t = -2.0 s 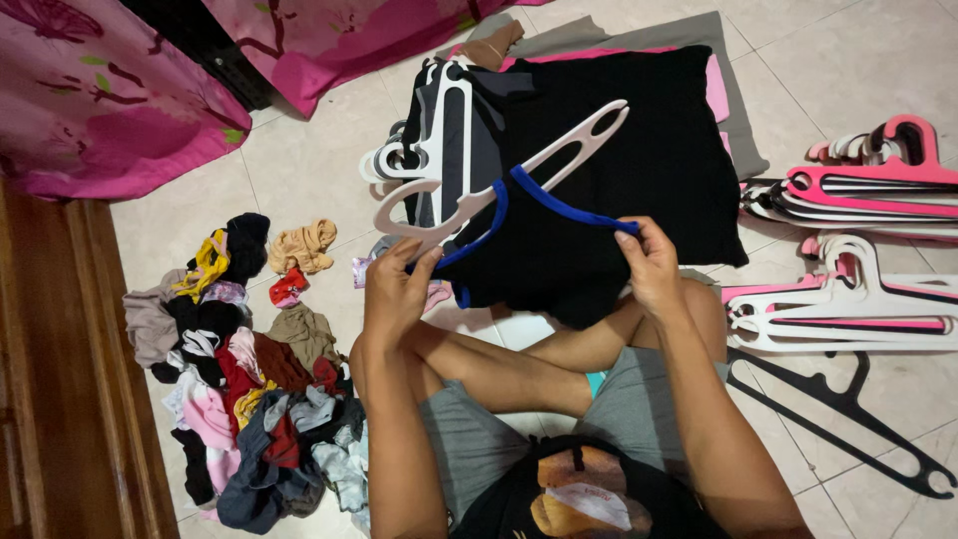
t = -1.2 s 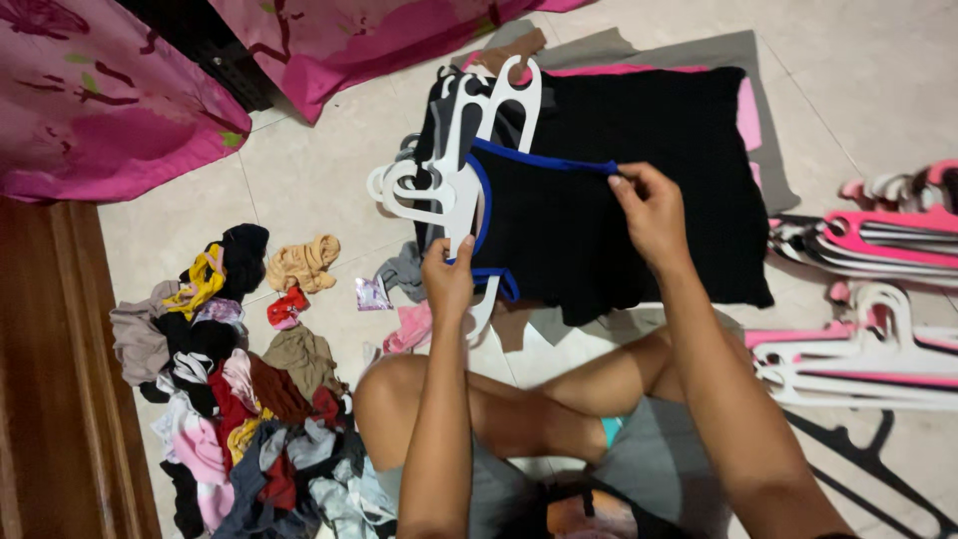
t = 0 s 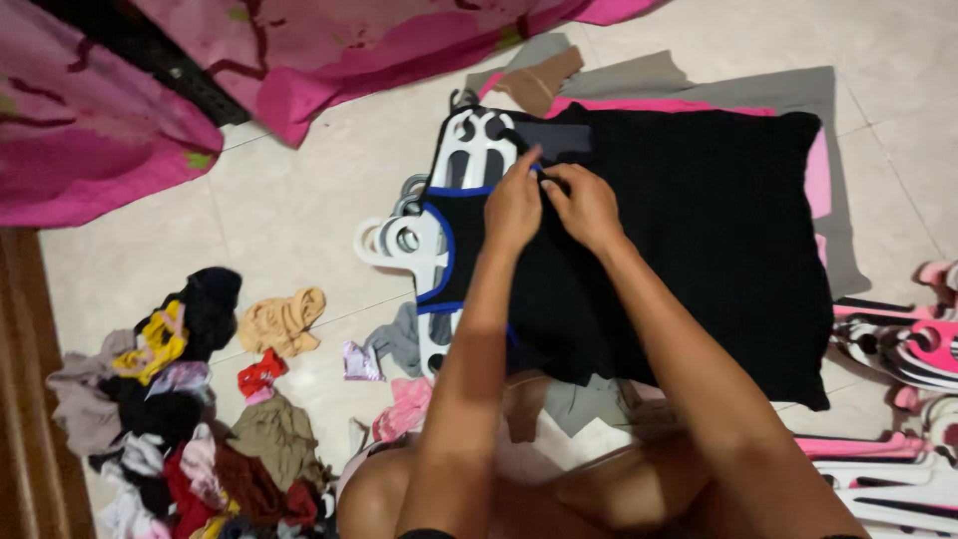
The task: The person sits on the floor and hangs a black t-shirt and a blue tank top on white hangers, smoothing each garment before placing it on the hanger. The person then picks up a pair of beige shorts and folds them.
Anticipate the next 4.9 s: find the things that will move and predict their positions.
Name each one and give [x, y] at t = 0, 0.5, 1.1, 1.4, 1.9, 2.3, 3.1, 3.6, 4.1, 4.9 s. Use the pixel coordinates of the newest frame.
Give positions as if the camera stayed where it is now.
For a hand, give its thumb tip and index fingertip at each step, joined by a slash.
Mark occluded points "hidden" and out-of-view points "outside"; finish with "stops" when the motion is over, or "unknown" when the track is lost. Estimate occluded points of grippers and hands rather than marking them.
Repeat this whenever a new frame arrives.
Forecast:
black tank top with blue trim: [542, 284] [548, 275] [562, 271] [566, 261] [570, 259] [567, 261] [563, 250] [568, 250] [555, 240] [554, 235]
left hand: [533, 170]/[539, 145] [518, 165]/[520, 160] [550, 198]/[556, 161] [567, 210]/[557, 172] [582, 210]/[574, 170] [590, 212]/[576, 165] [574, 196]/[546, 145] [591, 201]/[599, 170] [616, 199]/[615, 164] [609, 225]/[617, 209]
right hand: [547, 183]/[548, 173] [566, 193]/[578, 190] [639, 175]/[639, 170] [627, 189]/[638, 187] [607, 189]/[611, 169] [626, 162]/[629, 148] [654, 156]/[650, 174] [637, 180]/[644, 184] [615, 197]/[626, 199] [617, 237]/[626, 231]

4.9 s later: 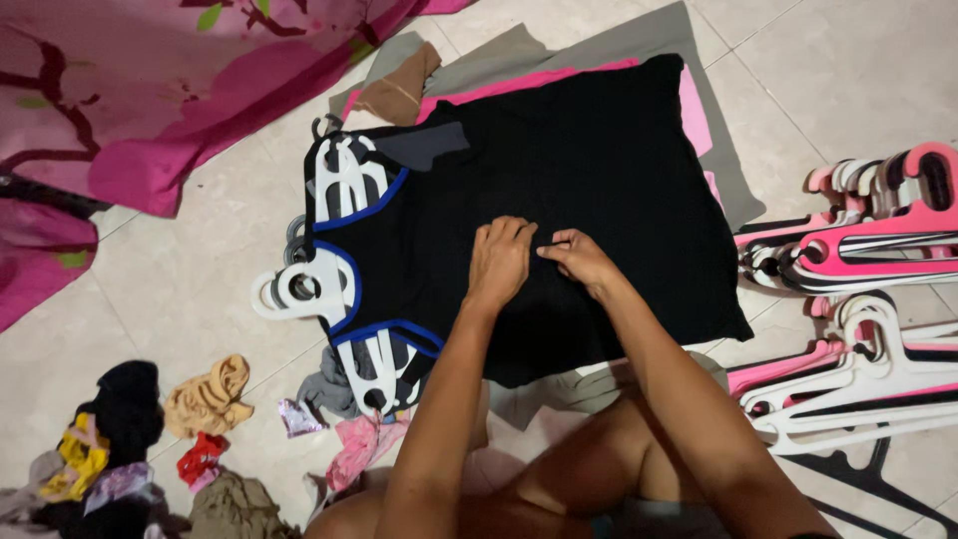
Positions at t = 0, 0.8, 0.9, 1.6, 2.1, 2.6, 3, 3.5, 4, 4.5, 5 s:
black tank top with blue trim: [479, 262] [474, 265] [473, 266] [474, 271] [474, 277] [477, 280] [473, 284] [480, 283] [481, 284] [484, 286] [480, 296]
left hand: [527, 242]/[532, 223] [557, 273]/[531, 226] [561, 276]/[529, 224] [515, 314]/[500, 278] [498, 320]/[495, 287] [458, 345]/[442, 346] [428, 330]/[429, 330] [450, 357]/[430, 339] [445, 360]/[442, 349] [436, 342]/[403, 306] [451, 348]/[434, 352]
right hand: [540, 249]/[551, 239] [549, 293]/[556, 294] [549, 297]/[562, 306] [556, 319]/[558, 320] [563, 327]/[564, 328] [574, 320]/[574, 318] [584, 297]/[582, 296] [573, 313]/[577, 321] [580, 307]/[586, 311] [592, 293]/[597, 299] [581, 293]/[593, 290]

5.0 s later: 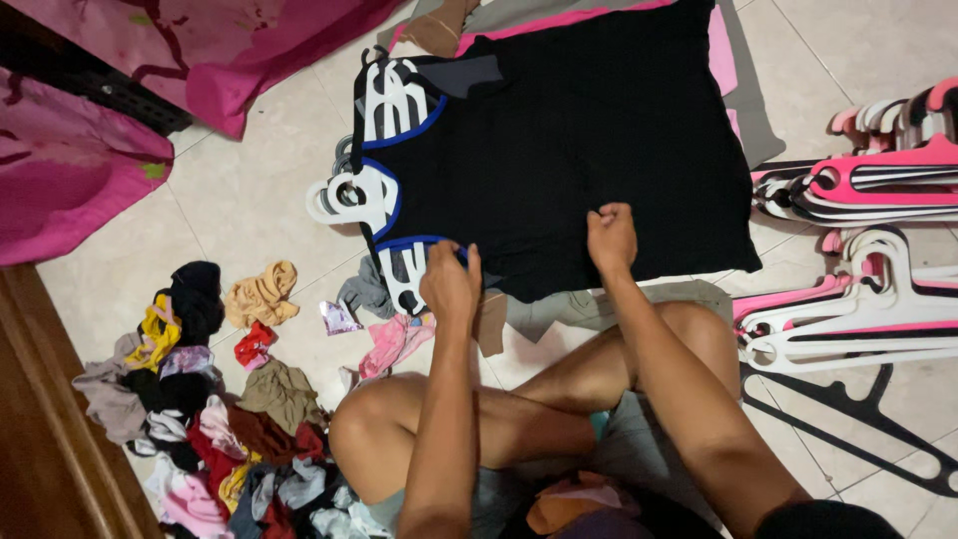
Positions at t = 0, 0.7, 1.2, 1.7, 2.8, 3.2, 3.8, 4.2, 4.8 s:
left hand: [472, 245]/[457, 249] [466, 248]/[454, 236] [463, 260]/[448, 249] [516, 232]/[515, 206] [521, 177]/[516, 141] [507, 163]/[469, 124] [515, 147]/[487, 101] [489, 129]/[455, 98] [494, 225]/[463, 191]
right hand: [594, 214]/[606, 212] [595, 208]/[592, 211] [592, 233]/[593, 238] [550, 218]/[552, 206] [525, 168]/[530, 136] [559, 139]/[584, 114] [514, 141]/[530, 104] [545, 129]/[576, 102] [543, 208]/[567, 170]

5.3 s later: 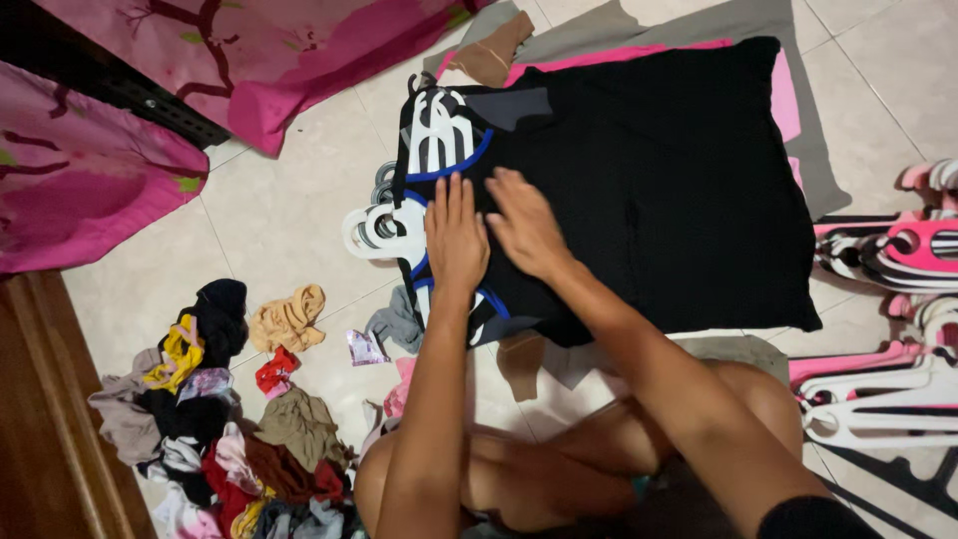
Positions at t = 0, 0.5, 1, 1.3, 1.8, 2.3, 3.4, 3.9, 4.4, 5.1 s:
beige shorts: [302, 427] [302, 427] [302, 427] [302, 427] [302, 427] [302, 427] [302, 427] [302, 427] [280, 412] [219, 461]
left hand: [480, 215]/[465, 180] [489, 210]/[446, 163] [497, 216]/[481, 187] [508, 225]/[481, 189] [539, 246]/[529, 212] [547, 260]/[517, 222] [316, 457]/[316, 408] [291, 435]/[270, 421] [286, 415]/[268, 417] [229, 483]/[211, 467]
right hand: [493, 218]/[494, 180] [477, 178]/[488, 131] [495, 216]/[499, 185] [489, 342]/[484, 296] [541, 256]/[552, 217] [598, 259]/[621, 220] [368, 406]/[352, 391] [296, 438]/[278, 411] [309, 414]/[299, 376] [257, 457]/[224, 431]

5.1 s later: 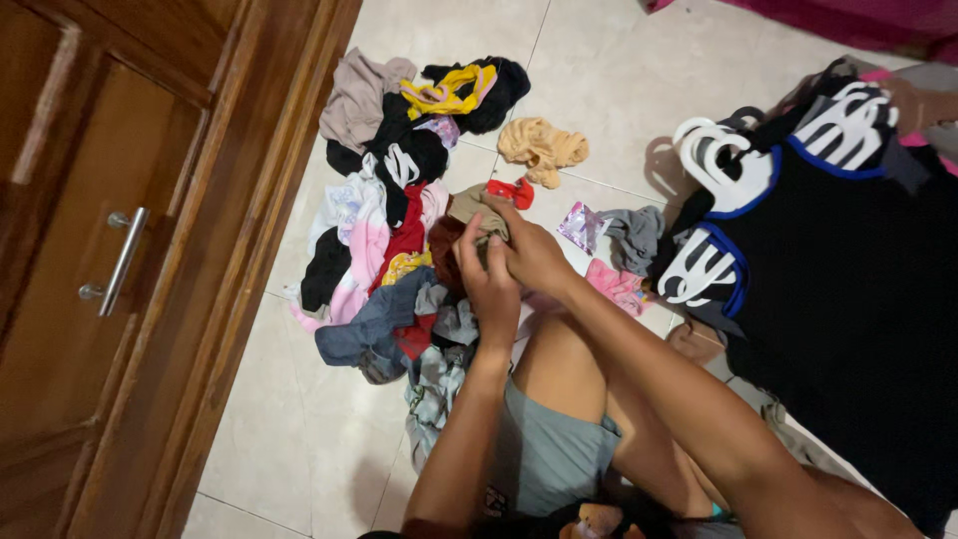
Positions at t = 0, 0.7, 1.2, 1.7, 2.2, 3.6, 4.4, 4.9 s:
beige shorts: [479, 219] [536, 241] [640, 284] [819, 374] [905, 419] [872, 436] [856, 369] [836, 352]
left hand: [494, 242]/[482, 218] [485, 256]/[528, 228] [608, 305]/[602, 253] [720, 426]/[766, 349] [901, 470]/[925, 422] [879, 436]/[868, 400] [800, 403]/[853, 372] [780, 393]/[822, 336]
right hand: [498, 242]/[492, 200] [589, 284]/[573, 263] [717, 304]/[683, 289] [882, 394]/[876, 337] [896, 428]/[913, 383] [920, 420]/[927, 412] [837, 416]/[886, 421] [895, 418]/[922, 415]

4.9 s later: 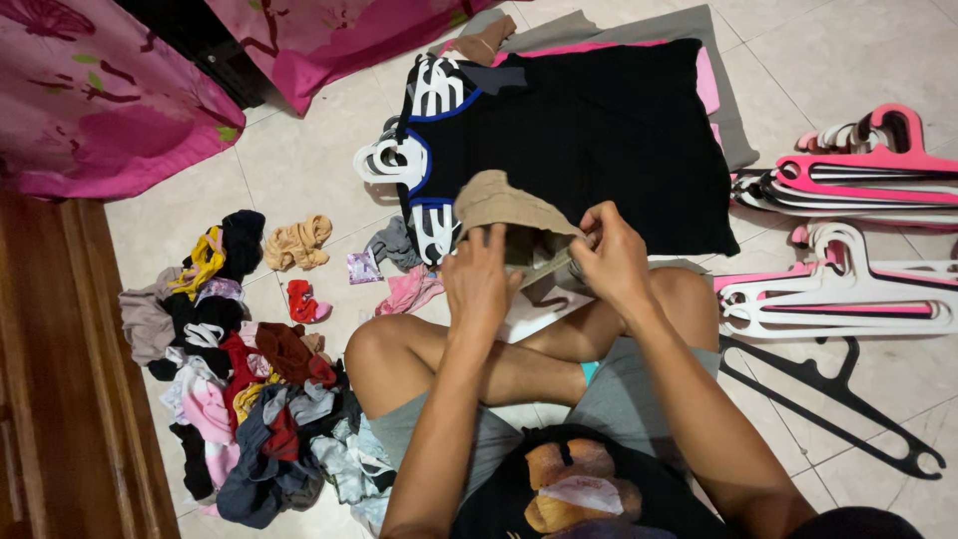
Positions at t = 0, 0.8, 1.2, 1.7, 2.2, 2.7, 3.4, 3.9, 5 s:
beige shorts: [516, 228] [540, 257] [533, 268] [536, 273] [532, 256] [515, 260] [517, 262] [509, 262] [492, 263]
left hand: [520, 278]/[498, 226] [505, 256]/[491, 257] [500, 253]/[482, 262] [479, 271]/[467, 272] [571, 279]/[556, 244] [537, 251]/[524, 226] [541, 270]/[537, 246] [511, 257]/[503, 243] [423, 257]/[430, 223]
right hand: [576, 239]/[586, 224] [603, 226]/[588, 218] [593, 230]/[580, 221] [619, 226]/[601, 212] [569, 231]/[575, 216] [560, 267]/[553, 255] [536, 310]/[549, 301] [562, 275]/[553, 244] [579, 242]/[577, 248]

